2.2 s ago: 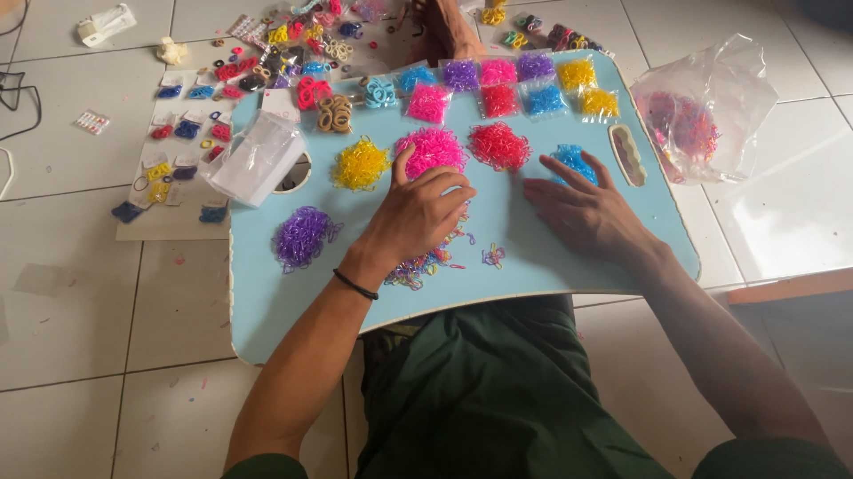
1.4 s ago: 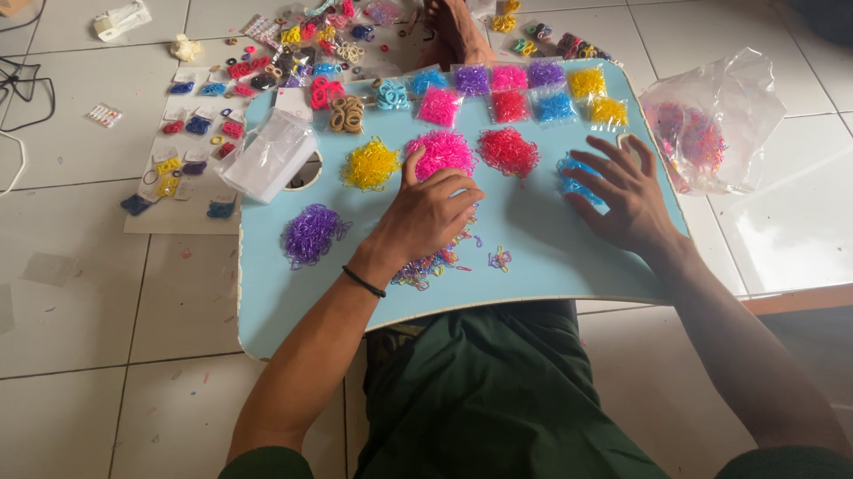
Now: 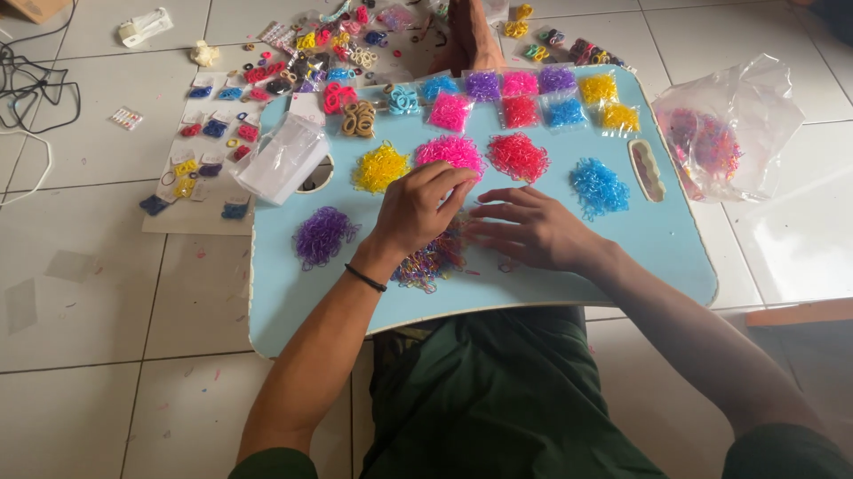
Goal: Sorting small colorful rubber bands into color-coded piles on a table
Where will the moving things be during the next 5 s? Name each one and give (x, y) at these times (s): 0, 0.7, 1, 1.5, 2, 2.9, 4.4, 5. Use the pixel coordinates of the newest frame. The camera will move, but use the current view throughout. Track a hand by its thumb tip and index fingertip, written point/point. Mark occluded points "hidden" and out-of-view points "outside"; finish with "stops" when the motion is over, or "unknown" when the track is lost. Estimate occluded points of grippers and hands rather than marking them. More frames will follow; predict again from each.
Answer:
left hand: (471, 185)/(478, 175) (454, 216)/(457, 210) (450, 198)/(452, 194) (465, 229)/(465, 220) (465, 227)/(466, 219) (469, 228)/(473, 218) (468, 205)/(463, 210) (469, 202)/(470, 203)
right hand: (479, 240)/(467, 232) (476, 225)/(469, 222) (461, 238)/(450, 228) (479, 237)/(472, 227) (499, 234)/(497, 226) (489, 230)/(484, 215) (498, 202)/(495, 194) (496, 201)/(495, 199)

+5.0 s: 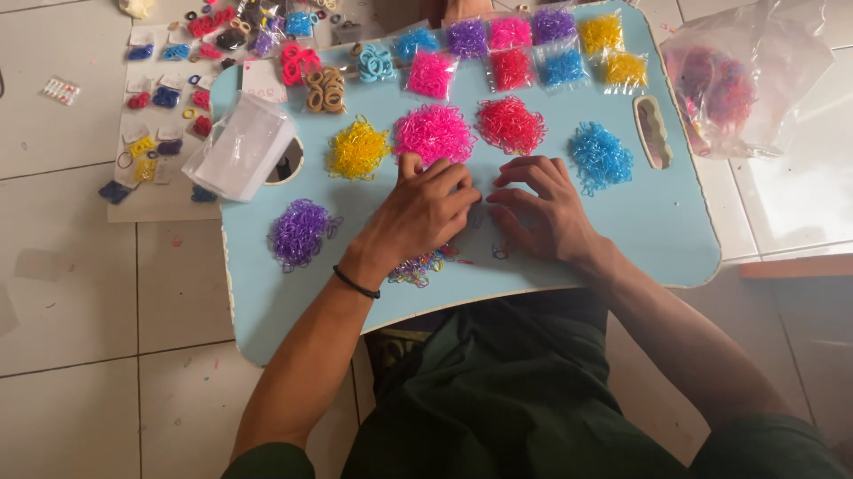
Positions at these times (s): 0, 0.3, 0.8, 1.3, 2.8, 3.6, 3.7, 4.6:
small blue rubber band: hidden hidden hidden hidden (491, 201) (499, 195) (533, 184) hidden
left hand: (465, 202)/(466, 203) (464, 207)/(472, 207) (468, 209)/(467, 206) (463, 213)/(467, 207) (489, 202)/(478, 187) (481, 187)/(484, 179) (485, 193)/(484, 176) (477, 201)/(473, 196)
right hand: (495, 205)/(494, 201) (499, 227)/(492, 222) (511, 255)/(501, 247) (510, 230)/(509, 221) (492, 196)/(491, 192) (507, 197)/(506, 189) (536, 183)/(532, 170) (474, 228)/(486, 221)

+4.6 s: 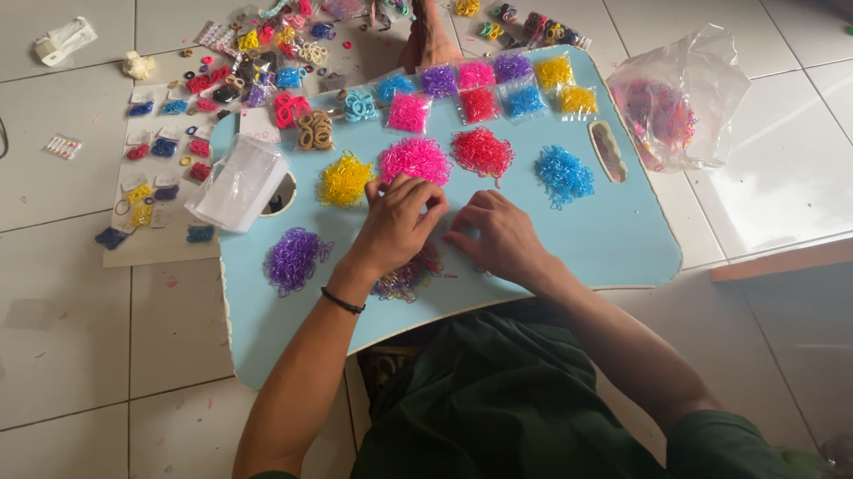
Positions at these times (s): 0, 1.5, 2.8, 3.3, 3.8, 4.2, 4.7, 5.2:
small clump of mixed-color rubber bands: (466, 253) (466, 253) (466, 253) (466, 253) (466, 253) (466, 253) (447, 256) (466, 251)
left hand: (446, 209)/(442, 205) (429, 209)/(436, 205) (427, 202)/(434, 197) (429, 204)/(436, 198) (433, 194)/(440, 167) (424, 186)/(435, 160) (427, 188)/(438, 165) (427, 190)/(438, 171)
right hand: (449, 236)/(459, 228) (556, 212)/(547, 200) (431, 272)/(421, 254) (472, 219)/(464, 191) (475, 257)/(466, 175) (456, 260)/(442, 175) (454, 295)/(442, 232) (506, 190)/(500, 191)

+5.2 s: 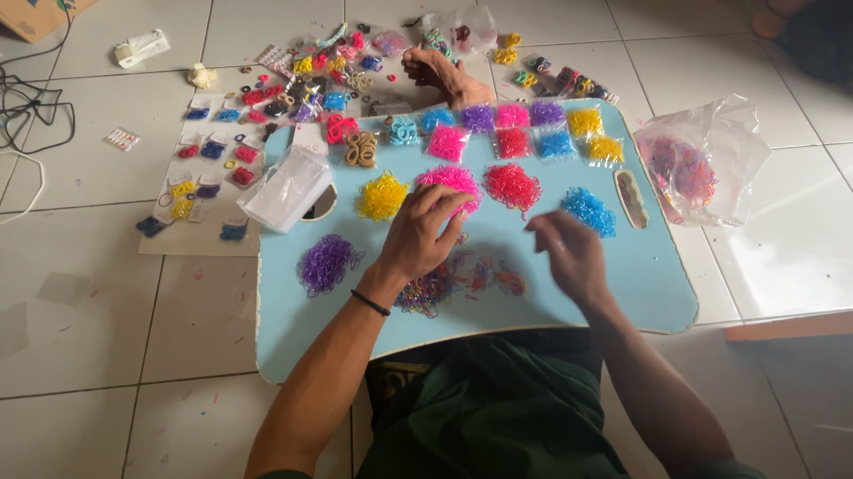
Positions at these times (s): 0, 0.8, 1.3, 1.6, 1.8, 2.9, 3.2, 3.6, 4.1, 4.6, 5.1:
small clump of mixed-color rubber bands: (490, 275) (479, 276) (476, 276) hidden hidden (477, 278) (473, 283) (473, 277) (495, 276) (477, 273) (494, 275)
left hand: (462, 214)/(474, 198) (466, 212)/(477, 197) (466, 213)/(478, 200) (467, 211)/(482, 198) (454, 218)/(466, 199) (457, 283)/(464, 261) (452, 280)/(448, 252) (453, 278)/(450, 257) (447, 276)/(445, 251) (447, 276)/(440, 250) (448, 275)/(439, 246)
right hand: (535, 223)/(528, 223) (478, 306)/(483, 261) (480, 281)/(475, 272) (482, 279)/(477, 265) (483, 279)/(479, 266) (492, 274)/(483, 263) (483, 282)/(475, 263) (475, 291)/(470, 258) (533, 198)/(525, 175) (471, 256)/(455, 243) (542, 206)/(542, 180)

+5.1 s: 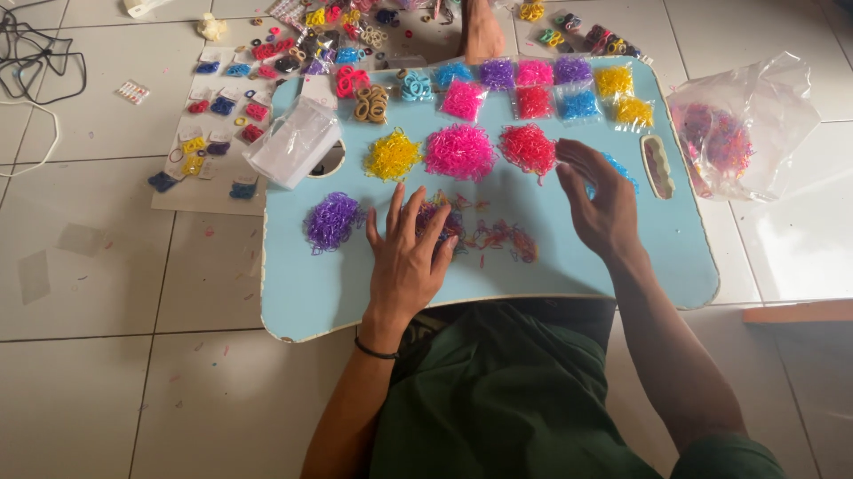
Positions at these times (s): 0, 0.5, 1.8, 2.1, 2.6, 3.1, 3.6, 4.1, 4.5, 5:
small clump of mixed-color rubber bands: (504, 239) (494, 238) (484, 238) (486, 233) (483, 236) (487, 235) stops
right hand: (559, 167)/(561, 140) (479, 238)/(490, 185) (486, 240)/(486, 223) (486, 242)/(483, 218) (470, 257)/(465, 207) (472, 248)/(484, 214) (466, 257)/(469, 213) (471, 252)/(475, 201) (469, 254)/(468, 200) (468, 263)/(470, 219)

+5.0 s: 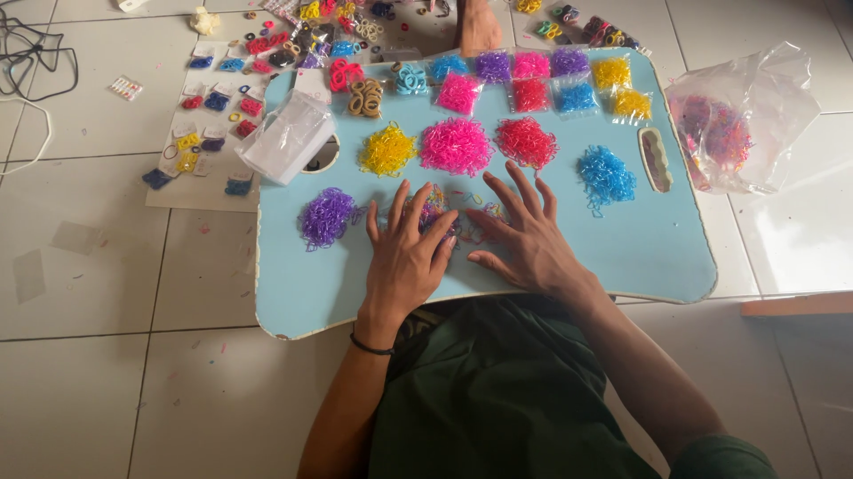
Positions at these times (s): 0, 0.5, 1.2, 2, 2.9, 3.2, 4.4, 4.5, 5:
small clump of mixed-color rubber bands: (485, 224) (490, 221) (490, 223) (493, 230) (498, 237) stops
right hand: (464, 259)/(466, 214) (466, 257)/(466, 221) (460, 269)/(458, 223) (473, 240)/(487, 209) (472, 202)/(477, 197) (528, 179)/(531, 174) (579, 195)/(572, 195) (569, 195)/(564, 192) (511, 232)/(502, 213)

